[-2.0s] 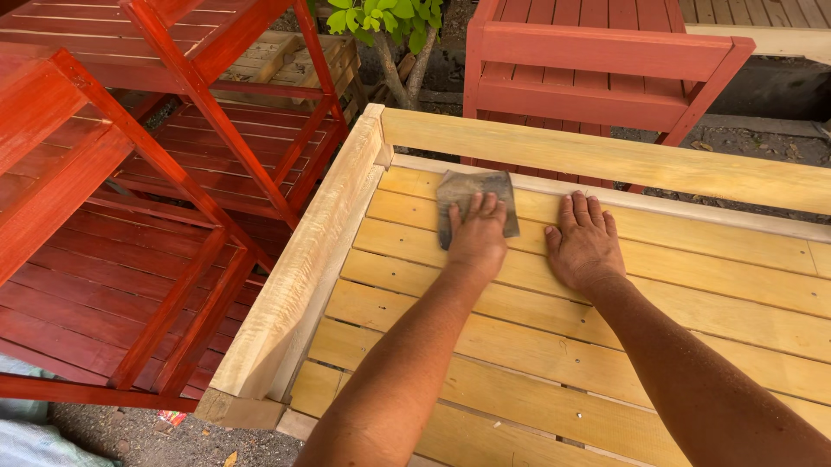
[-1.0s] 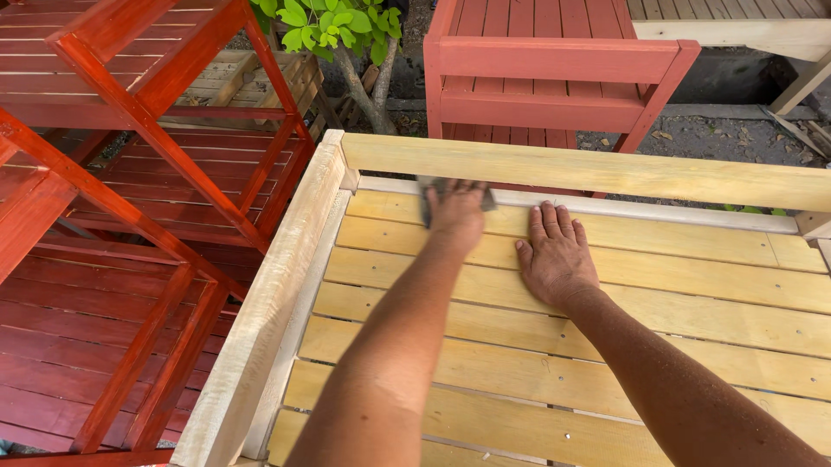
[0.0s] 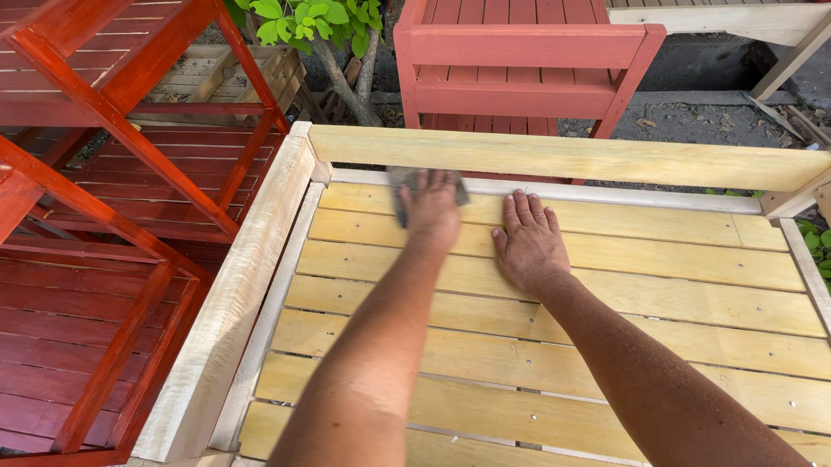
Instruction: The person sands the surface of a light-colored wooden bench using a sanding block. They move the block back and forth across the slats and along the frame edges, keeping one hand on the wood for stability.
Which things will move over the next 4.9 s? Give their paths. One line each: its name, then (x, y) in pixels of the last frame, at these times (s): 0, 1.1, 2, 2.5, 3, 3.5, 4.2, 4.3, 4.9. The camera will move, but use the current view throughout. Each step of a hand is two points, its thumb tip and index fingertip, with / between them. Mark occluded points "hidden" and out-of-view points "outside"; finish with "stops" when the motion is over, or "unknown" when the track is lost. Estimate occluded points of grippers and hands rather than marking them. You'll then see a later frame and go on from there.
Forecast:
gray sandpaper sheet: (426, 191) (551, 200) (546, 198) (489, 190) (497, 191) (533, 193) (679, 205) (683, 205) (631, 202)
left hand: (446, 208)/(450, 174) (565, 217)/(570, 179) (568, 215)/(572, 179) (510, 202)/(512, 173) (529, 200)/(521, 164) (558, 206)/(556, 168) (719, 230)/(722, 192) (721, 232)/(721, 188) (662, 212)/(659, 186)
right hand: (496, 229)/(510, 196) (617, 243)/(647, 206) (681, 237)/(697, 206) (684, 237)/(699, 207) (678, 235)/(695, 203) (692, 232)/(691, 207) (724, 204)/(717, 213) (735, 196)/(726, 206) (754, 185)/(738, 211)

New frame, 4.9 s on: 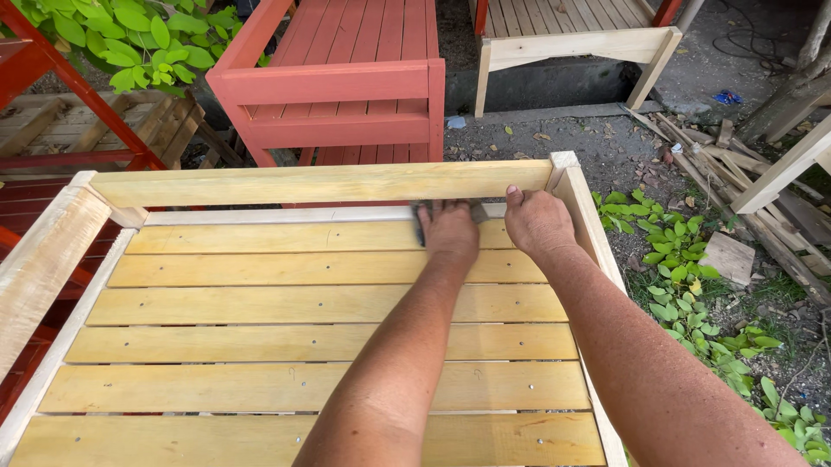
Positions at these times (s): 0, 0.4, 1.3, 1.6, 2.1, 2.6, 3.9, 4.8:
gray sandpaper sheet: (449, 215) (478, 217) (419, 226) (501, 248) (425, 247) (338, 248) (298, 252) (228, 253)
left hand: (473, 221)/(472, 198) (504, 231)/(511, 203) (435, 242)/(437, 212) (526, 286)/(545, 264) (442, 270)/(447, 239) (369, 270)/(362, 239) (314, 281)/(317, 248) (255, 273)/(252, 242)
right hand: (514, 189)/(521, 213) (514, 191)/(520, 215) (517, 190)/(526, 206) (505, 199)/(517, 221) (482, 225)/(491, 227) (469, 238)/(474, 231) (363, 267)/(383, 237) (361, 264)/(386, 236)

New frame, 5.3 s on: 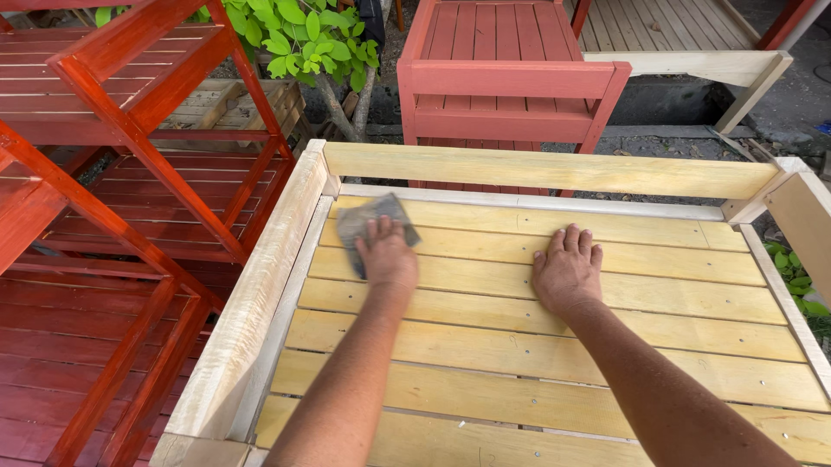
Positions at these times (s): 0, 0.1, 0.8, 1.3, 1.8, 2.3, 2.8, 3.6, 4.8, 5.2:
gray sandpaper sheet: (375, 228) (433, 231) (437, 226) (438, 209) (379, 206) (494, 229) (489, 217) (433, 203) (389, 200) (408, 202)
left hand: (402, 248)/(397, 221) (453, 256)/(453, 229) (447, 250)/(458, 225) (456, 230)/(460, 202) (394, 224)/(396, 199) (480, 234)/(483, 225) (411, 230)/(403, 218) (391, 263)/(384, 251) (352, 248)/(327, 204) (354, 250)/(340, 216)
right hand: (540, 251)/(563, 227) (537, 249)/(565, 228) (539, 249)/(565, 224) (537, 248)/(554, 222) (535, 248)/(551, 221) (534, 240)/(543, 200) (499, 236)/(486, 208) (439, 224)/(430, 221) (386, 226)/(373, 222) (409, 228)/(395, 226)

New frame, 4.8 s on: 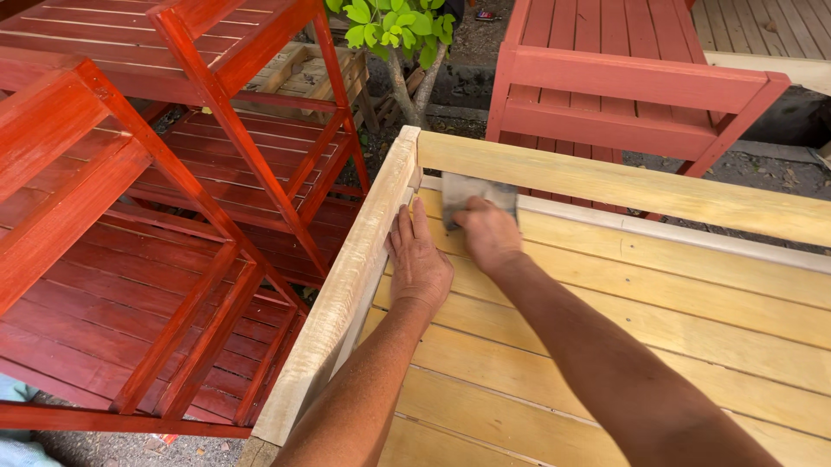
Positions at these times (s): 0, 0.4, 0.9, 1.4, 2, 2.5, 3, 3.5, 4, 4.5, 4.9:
gray sandpaper sheet: (478, 201) (498, 206) (656, 242) (568, 214) (556, 212) (498, 201) (503, 205) (478, 197) (469, 197) (581, 224) (641, 237)
left hand: (434, 250)/(414, 199) (435, 252)/(424, 212) (434, 250)/(417, 212) (444, 249)/(425, 218) (453, 244)/(437, 213) (450, 244)/(438, 215) (454, 244)/(439, 216) (451, 245)/(441, 221) (447, 247)/(437, 220) (442, 251)/(433, 219) (448, 248)/(438, 222)
right hand: (470, 229)/(456, 222) (495, 234)/(480, 230) (644, 280)/(623, 264) (559, 232)/(545, 218) (547, 223)/(531, 212) (485, 210)/(478, 200) (486, 214)/(477, 205) (455, 218)/(457, 209) (448, 215)/(439, 195) (567, 233)/(553, 216) (625, 245)/(615, 229)

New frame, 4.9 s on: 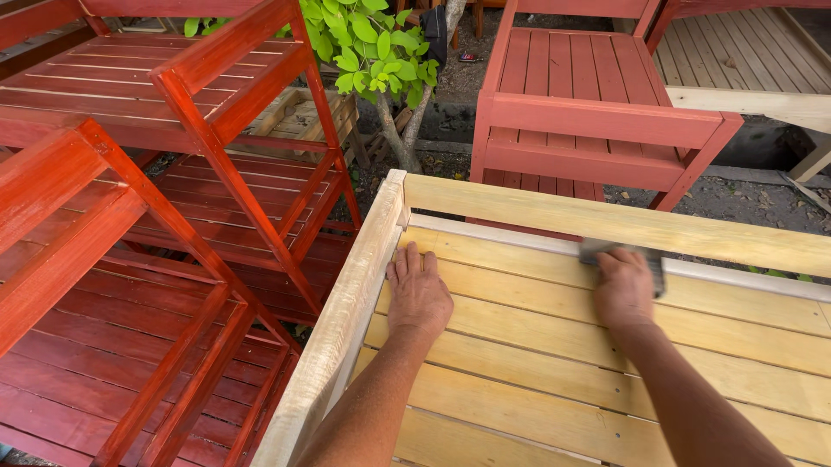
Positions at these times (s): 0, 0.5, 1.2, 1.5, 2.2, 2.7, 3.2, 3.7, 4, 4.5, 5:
gray sandpaper sheet: (622, 262) (462, 232) (729, 283) (789, 288) (775, 294) (715, 283) (730, 285) (756, 289) (613, 267) (645, 271) (540, 251)
left hand: (438, 279)/(427, 254) (439, 287)/(430, 258) (435, 277)/(424, 252) (449, 280)/(429, 254) (544, 304)/(527, 273) (544, 301)/(528, 270) (545, 303)/(528, 273) (544, 302)/(529, 272) (538, 305)/(527, 273) (445, 299)/(438, 265) (439, 297)/(427, 267)
right hand: (608, 270)/(597, 255) (445, 244)/(437, 233) (713, 295)/(705, 280) (763, 290)/(776, 270) (779, 334)/(766, 294) (708, 309)/(698, 292) (732, 319)/(717, 302) (746, 324)/(728, 309) (604, 295)/(586, 285) (641, 305)/(623, 294) (538, 279)/(521, 270)

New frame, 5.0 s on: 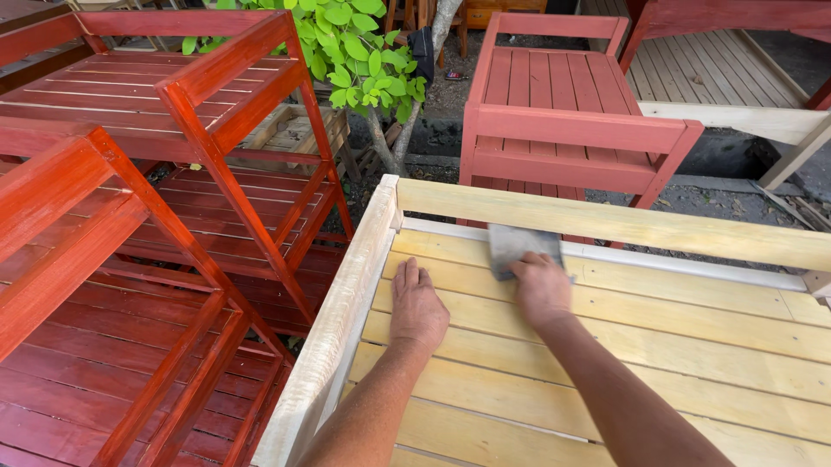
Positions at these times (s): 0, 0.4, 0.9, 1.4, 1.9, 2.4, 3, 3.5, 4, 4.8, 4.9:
gray sandpaper sheet: (525, 250) (493, 246) (428, 233) (548, 252) (534, 272) (424, 251) (554, 280) (733, 316) (820, 333) (811, 309) (753, 293)
left hand: (431, 295)/(419, 267) (424, 292)/(412, 277) (424, 291)/(417, 279) (407, 310)/(408, 288) (406, 310)/(407, 290) (411, 300)/(393, 262) (492, 321)/(494, 293) (542, 311)/(534, 289) stops
right hand: (524, 277)/(507, 268) (489, 273)/(473, 267) (421, 260)/(408, 256) (541, 285)/(520, 274) (522, 309)/(505, 299) (403, 279)/(397, 276) (545, 315)/(527, 308) (724, 356)/(702, 339) (799, 369)/(780, 353) (784, 333)/(767, 315) (736, 321)/(716, 300)

